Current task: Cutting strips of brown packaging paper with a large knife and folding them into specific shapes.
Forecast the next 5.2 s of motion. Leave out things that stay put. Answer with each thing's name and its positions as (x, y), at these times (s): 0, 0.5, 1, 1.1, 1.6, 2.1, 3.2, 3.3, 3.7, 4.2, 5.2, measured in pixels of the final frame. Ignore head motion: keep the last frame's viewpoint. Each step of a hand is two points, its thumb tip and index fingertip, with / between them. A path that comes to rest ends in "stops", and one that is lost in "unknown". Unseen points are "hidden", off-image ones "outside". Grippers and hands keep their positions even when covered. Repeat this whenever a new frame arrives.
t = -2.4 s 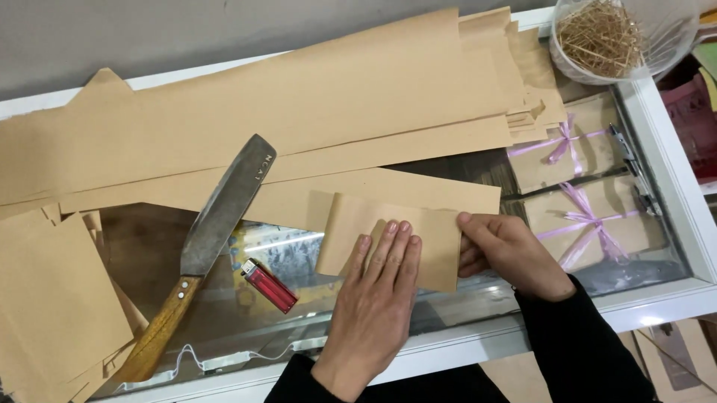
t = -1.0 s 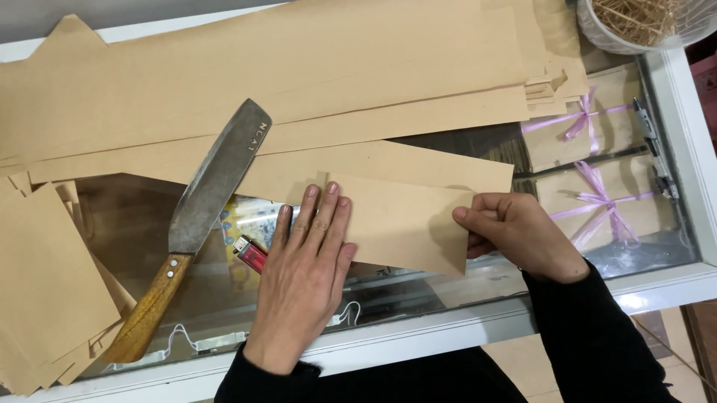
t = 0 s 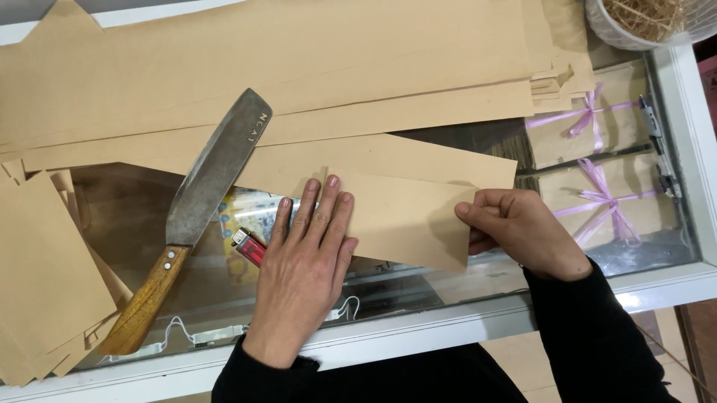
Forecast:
folded brown paper piece: (394, 219) (393, 219) (404, 219) (416, 218) (406, 215) (418, 218) stops
red lighter: (254, 251) (254, 251) (254, 251) (254, 251) (254, 251) (274, 264) (323, 210) (326, 201) (326, 182) (329, 177) (322, 237)
left hand: (355, 240)/(348, 191) (356, 241)/(349, 191) (371, 244)/(350, 191) (381, 244)/(360, 191) (390, 247)/(365, 191) (299, 266)/(255, 223) (342, 214)/(345, 197) (339, 204)/(345, 186) (339, 183)/(342, 170) (341, 178)/(343, 167) (333, 240)/(335, 234)
right hand: (457, 207)/(474, 232) (457, 206)/(475, 231) (468, 205)/(480, 222) (480, 202)/(491, 220) (382, 225)/(377, 205) (365, 228)/(363, 202) (359, 234)/(361, 197) (358, 236)/(362, 199) (359, 234)/(362, 202) (359, 233)/(362, 202) (368, 226)/(362, 203)

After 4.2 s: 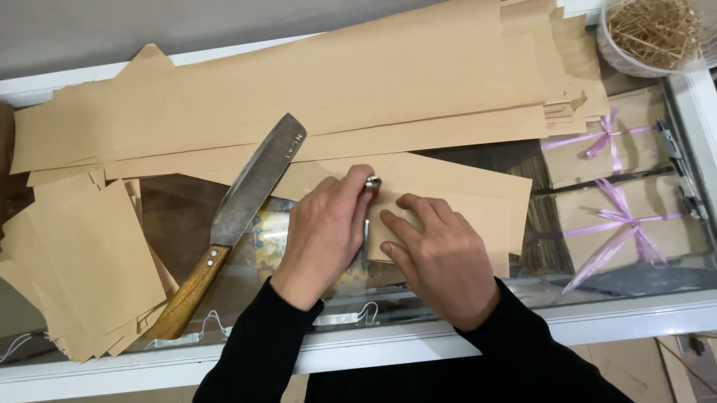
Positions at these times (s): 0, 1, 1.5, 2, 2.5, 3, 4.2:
folded brown paper piece: (440, 232) (439, 231) (437, 231) (437, 231) (439, 225) (423, 254) (493, 209)
large knife with wooden handle: (233, 218) (233, 218) (233, 218) (233, 218) (233, 218) (233, 218) (266, 214)
red lighter: (356, 190) (347, 244) (347, 251) (340, 257) (320, 264) (312, 278) (312, 278)
left hand: (367, 191)/(369, 182) (358, 247)/(359, 241) (358, 254)/(361, 248) (346, 268)/(348, 222) (321, 255)/(313, 223) (361, 248)/(358, 224) (263, 268)/(226, 234)
right hand: (382, 242)/(385, 214) (390, 236)/(385, 214) (391, 236)/(384, 215) (391, 241)/(387, 213) (433, 245)/(451, 187) (443, 251)/(450, 251) (501, 211)/(491, 225)

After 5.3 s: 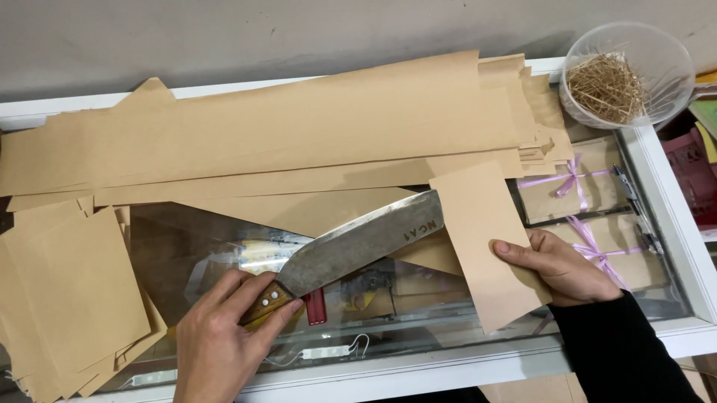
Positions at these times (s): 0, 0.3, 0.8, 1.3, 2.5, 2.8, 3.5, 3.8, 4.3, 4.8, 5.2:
folded brown paper piece: (491, 246) (493, 246) (478, 250) (450, 270) (486, 265) (460, 277) (478, 274) (462, 274) (465, 274) (469, 271) (482, 271)
large knife with wooden handle: (314, 268) (309, 267) (330, 263) (368, 253) (346, 264) (372, 264) (360, 268) (371, 267) (366, 265) (358, 266) (344, 268)
left hand: (298, 307)/(275, 277) (296, 306)/(272, 275) (314, 301)/(291, 270) (349, 286)/(329, 253) (323, 297)/(304, 263) (351, 295)/(333, 261) (338, 299)/(321, 266) (352, 297)/(333, 263) (346, 296)/(329, 263) (339, 297)/(322, 263) (324, 300)/(308, 262)
right hand: (495, 247)/(509, 274) (499, 247)/(508, 274) (481, 253)/(474, 268) (453, 274)/(447, 289) (491, 271)/(486, 286) (465, 280)/(461, 298) (482, 279)/(474, 291) (466, 280)/(467, 302) (470, 280)/(467, 298) (472, 276)/(465, 291) (486, 277)/(483, 292)

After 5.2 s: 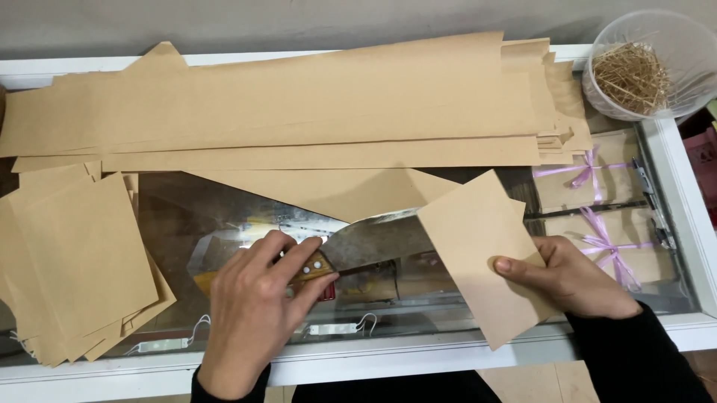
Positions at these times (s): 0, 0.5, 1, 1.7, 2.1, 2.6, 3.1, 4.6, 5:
folded brown paper piece: (492, 257) (488, 261) (477, 265) (494, 259) (467, 268) (461, 273) (467, 271) (488, 274) (466, 279)
large knife with wooden handle: (353, 247) (359, 249) (370, 247) (348, 245) (376, 246) (382, 248) (383, 246) (351, 247) (378, 246)
left hand: (332, 278)/(316, 239) (339, 279)/(322, 244) (348, 279)/(333, 242) (326, 276)/(309, 240) (354, 277)/(338, 239) (361, 276)/(346, 238) (362, 276)/(346, 239) (330, 278)/(313, 242) (355, 276)/(340, 241)
right hand: (495, 263)/(491, 279) (492, 267)/(484, 281) (480, 269)/(475, 282) (498, 265)/(491, 277) (471, 272)/(473, 295) (465, 276)/(471, 297) (473, 275)/(466, 291) (494, 277)/(511, 294) (476, 285)/(483, 304)

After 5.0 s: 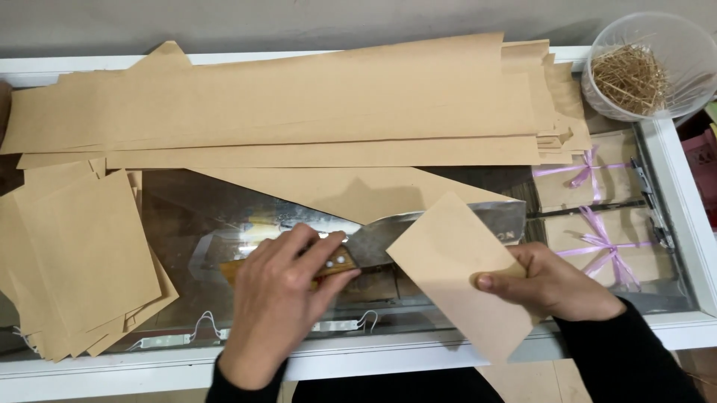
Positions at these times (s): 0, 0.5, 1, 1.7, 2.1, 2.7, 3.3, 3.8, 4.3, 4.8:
folded brown paper piece: (466, 276) (461, 281) (458, 285) (458, 289) (460, 284) (455, 287) (459, 289) (462, 291) (471, 250) (444, 216)
large knife with wooden handle: (379, 243) (387, 245) (384, 245) (379, 246) (374, 248) (382, 246) (377, 244) (371, 244) (267, 204) (241, 219)
left hand: (357, 272)/(342, 237) (365, 274)/(350, 237) (360, 275)/(346, 237) (358, 276)/(344, 238) (353, 279)/(338, 241) (360, 274)/(345, 239) (355, 274)/(340, 237) (349, 272)/(336, 239) (270, 249)/(236, 226) (252, 255)/(212, 235)
right hand: (475, 282)/(483, 301) (470, 285)/(465, 294) (469, 289)/(461, 294) (471, 293)/(465, 298) (473, 287)/(471, 296) (466, 291)/(464, 298) (472, 293)/(468, 299) (473, 293)/(471, 302) (476, 256)/(478, 279) (464, 215)/(456, 246)

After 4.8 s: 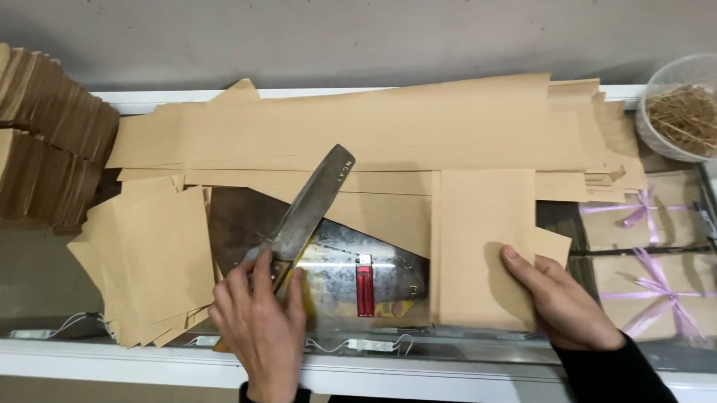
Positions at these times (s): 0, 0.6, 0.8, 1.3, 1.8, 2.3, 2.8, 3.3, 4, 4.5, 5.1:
folded brown paper piece: (484, 249) (391, 225) (244, 224) (165, 257) stops
long brown paper strip: (330, 132) (330, 132) (330, 132) (330, 132) (330, 132) (320, 130) (330, 128) (366, 115) (403, 220) (318, 248) (419, 261)
left hand: (299, 271)/(266, 250) (338, 270)/(303, 223) (201, 281)/(144, 249) (168, 278)/(116, 263) (309, 270)/(285, 236) (290, 286)/(261, 249) (302, 289)/(278, 247) (288, 282)/(266, 245) (277, 202)/(300, 187) (170, 191)/(159, 171) (446, 304)/(473, 266)
right hand: (505, 249)/(496, 279) (473, 272)/(451, 279) (492, 255)/(461, 252) (509, 242)/(506, 223) (515, 251)/(535, 206) (524, 105)/(557, 90) (547, 51)/(549, 56) (604, 75)/(591, 87) (667, 236)/(650, 240) (601, 276)/(578, 278) (549, 275)/(546, 298)

